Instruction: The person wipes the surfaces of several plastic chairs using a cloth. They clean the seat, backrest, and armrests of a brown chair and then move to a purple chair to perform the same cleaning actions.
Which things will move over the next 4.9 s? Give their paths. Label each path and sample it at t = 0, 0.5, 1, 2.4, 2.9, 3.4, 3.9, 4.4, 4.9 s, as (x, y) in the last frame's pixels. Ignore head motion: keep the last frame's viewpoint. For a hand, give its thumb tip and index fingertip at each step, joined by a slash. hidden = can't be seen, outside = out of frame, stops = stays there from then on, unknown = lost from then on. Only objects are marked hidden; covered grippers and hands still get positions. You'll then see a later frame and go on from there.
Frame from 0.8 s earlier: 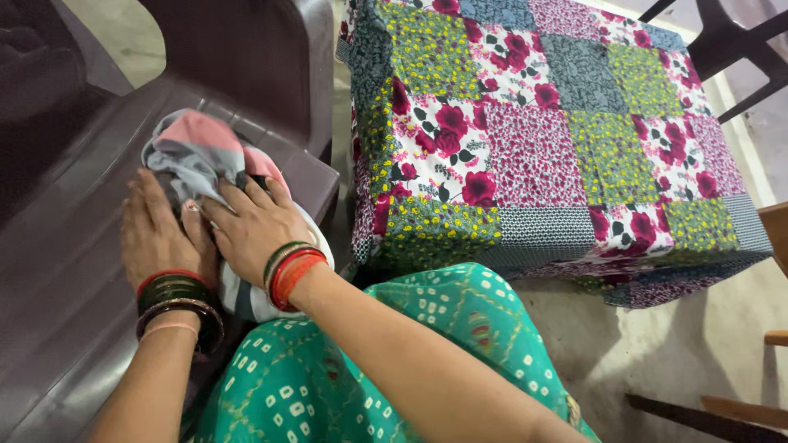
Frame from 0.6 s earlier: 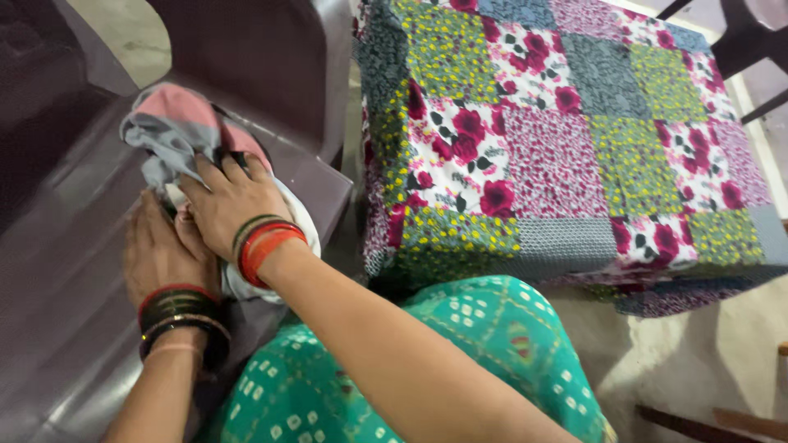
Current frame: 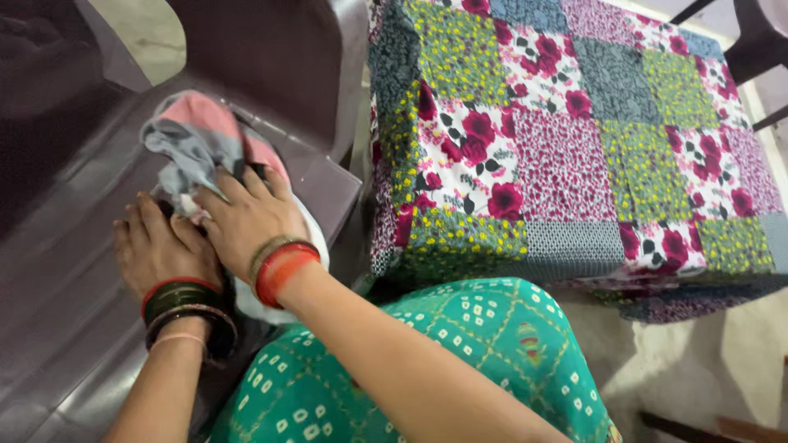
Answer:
grey, pink and white cloth: (224, 178) (153, 158) (246, 190) (220, 188) (145, 147) (148, 187) (18, 156) (175, 170) (172, 181)
left hand: (176, 216)/(140, 193) (181, 247)/(142, 224) (183, 230)/(134, 219) (180, 227)/(149, 209) (154, 232)/(122, 198) (125, 237)/(88, 200) (145, 238)/(71, 210) (140, 249)/(95, 214) (130, 266)/(89, 237)
right hand: (200, 224)/(198, 191) (147, 209)/(125, 169) (229, 237)/(228, 193) (205, 234)/(197, 202) (137, 199)/(114, 157) (134, 233)/(116, 194) (31, 203)/outside (173, 209)/(164, 172) (179, 228)/(168, 200)

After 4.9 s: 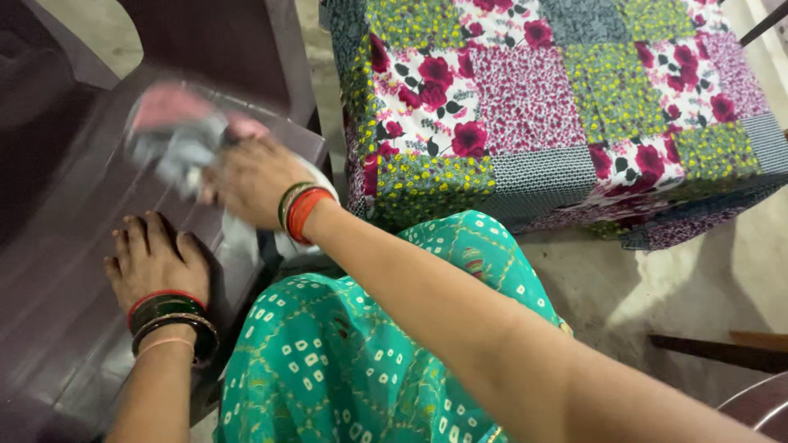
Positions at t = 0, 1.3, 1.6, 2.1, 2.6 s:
grey, pink and white cloth: (212, 158) (193, 202) (216, 162) (210, 174) (202, 191)
right hand: (221, 198)/(210, 175) (206, 235)/(185, 212) (204, 201)/(197, 175) (207, 216)/(195, 188) (205, 224)/(200, 203)

